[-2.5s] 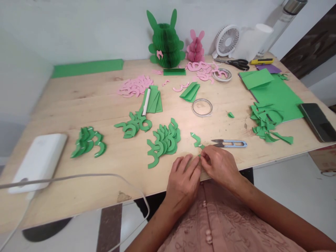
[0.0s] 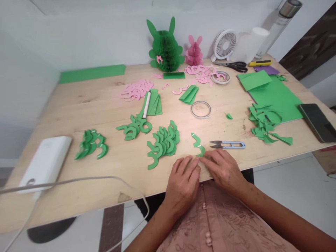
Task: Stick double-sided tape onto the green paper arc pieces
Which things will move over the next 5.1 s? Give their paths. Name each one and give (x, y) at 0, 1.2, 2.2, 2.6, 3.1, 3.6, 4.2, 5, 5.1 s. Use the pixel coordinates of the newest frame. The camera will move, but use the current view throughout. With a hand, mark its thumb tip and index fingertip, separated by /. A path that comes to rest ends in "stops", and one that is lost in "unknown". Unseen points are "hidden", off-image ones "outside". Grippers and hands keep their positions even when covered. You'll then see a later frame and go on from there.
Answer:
green paper arc piece: (198, 145) (196, 146) (199, 146) (163, 148) (110, 152) (113, 151) stops
left hand: (195, 175)/(203, 169) (193, 175)/(199, 175) (198, 160)/(199, 161) (157, 168)/(162, 166) (100, 167)/(108, 162) (158, 158)/(161, 151) (208, 162)/(217, 160) (205, 164)/(215, 161) (205, 164)/(214, 161)
right hand: (207, 165)/(199, 160) (207, 166)/(197, 159) (218, 162)/(209, 156) (218, 163)/(211, 157) (217, 163)/(210, 157) (220, 161)/(211, 155) (240, 124)/(237, 119) (258, 120)/(251, 120) (256, 122)/(250, 124)

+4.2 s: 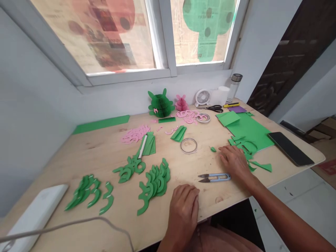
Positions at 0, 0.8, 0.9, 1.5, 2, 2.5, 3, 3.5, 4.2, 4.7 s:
thin double-sided tape roll: (188, 145) (188, 145) (188, 145) (188, 145) (190, 147) (188, 175) (182, 173) (185, 178) (184, 184) (185, 183)
left hand: (194, 197)/(202, 194) (193, 200)/(201, 196) (192, 200)/(201, 196) (193, 200)/(201, 196) (191, 197)/(199, 193) (188, 186)/(194, 183) (181, 183)/(183, 186) (187, 191)/(190, 193) (186, 194)/(191, 187) (183, 188)/(186, 184)
right hand: (222, 154)/(219, 150) (236, 149)/(231, 150) (235, 151)/(231, 154) (200, 152)/(196, 150) (194, 153)/(192, 155) (196, 181)/(195, 184) (213, 170)/(207, 164) (195, 178)/(196, 181) (195, 188)/(187, 186) (221, 182)/(216, 174)

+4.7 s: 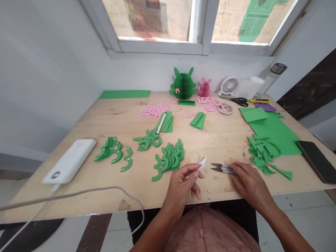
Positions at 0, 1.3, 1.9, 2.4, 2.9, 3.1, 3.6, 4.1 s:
blue thread snips: (226, 169) (230, 172) (216, 176) stops
left hand: (201, 171)/(201, 168) (199, 168)/(200, 170) (201, 170)/(199, 173) (203, 172)/(200, 175) stops
right hand: (233, 175)/(229, 167) (229, 176)/(221, 170) (213, 179)/(207, 172) (213, 179)/(205, 172) (213, 178)/(207, 175) stops

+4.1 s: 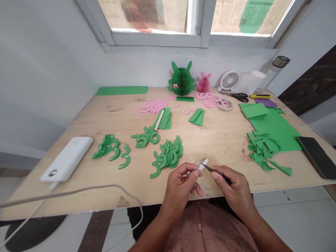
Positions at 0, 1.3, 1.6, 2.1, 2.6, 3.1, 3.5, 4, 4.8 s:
thin double-sided tape roll: (201, 166) (202, 166) (202, 166) (202, 166) (202, 167) (202, 167) (199, 158) (209, 145) (207, 144)
blue thread snips: (217, 174) (215, 173) (216, 173) (216, 174) (216, 174) (218, 173) (230, 166) (235, 167) (237, 170)
left hand: (201, 170)/(199, 173) (203, 172)/(201, 174) (203, 172)/(201, 175) (203, 172)/(202, 175) (204, 172)/(202, 175) (205, 171)/(202, 173) (206, 169)/(209, 167) (213, 155)/(218, 152) (216, 159)/(218, 152)
right hand: (212, 175)/(207, 172) (211, 178)/(204, 170) (212, 177)/(205, 170) (212, 177)/(205, 171) (212, 177)/(205, 170) (213, 175)/(207, 171) (225, 169)/(222, 161) (231, 169)/(233, 160) (232, 172)/(234, 163)

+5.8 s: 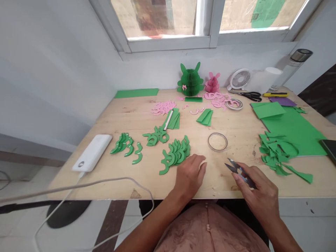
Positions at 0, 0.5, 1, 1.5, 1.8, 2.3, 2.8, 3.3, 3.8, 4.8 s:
blue thread snips: (240, 173) (216, 177) (211, 179) (211, 180) (213, 180) (220, 178) (234, 171) stops
small white tape piece: hidden hidden hidden hidden (203, 177) (199, 173) (199, 172) (195, 174) (191, 172) (191, 175)
left hand: (204, 164)/(206, 161) (193, 171)/(195, 168) (202, 172)/(201, 175) (200, 173)/(201, 179) (199, 176)/(202, 179) (198, 173)/(199, 176) (199, 172)/(199, 177) (196, 173)/(195, 178) (191, 173)/(190, 178) (191, 174)/(191, 179)
right hand: (236, 175)/(236, 165) (215, 181)/(214, 171) (212, 185)/(210, 173) (211, 186)/(210, 173) (212, 187)/(212, 174) (219, 184)/(219, 174) (232, 174)/(232, 164) (218, 172)/(213, 168) (197, 174)/(193, 176) (198, 176)/(197, 181)

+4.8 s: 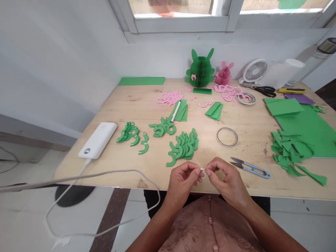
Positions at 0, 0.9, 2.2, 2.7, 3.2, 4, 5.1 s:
small white tape piece: (202, 169) (201, 168) (207, 167) (209, 169) (209, 170) stops
green paper arc piece: hidden hidden hidden (175, 149) (175, 151) (203, 168) (202, 168)
left hand: (203, 169)/(202, 174) (202, 168)/(201, 172) (183, 165)/(185, 167) (180, 157)/(178, 144) (176, 158)/(172, 144) (200, 180)/(199, 165) (201, 180)/(199, 164)

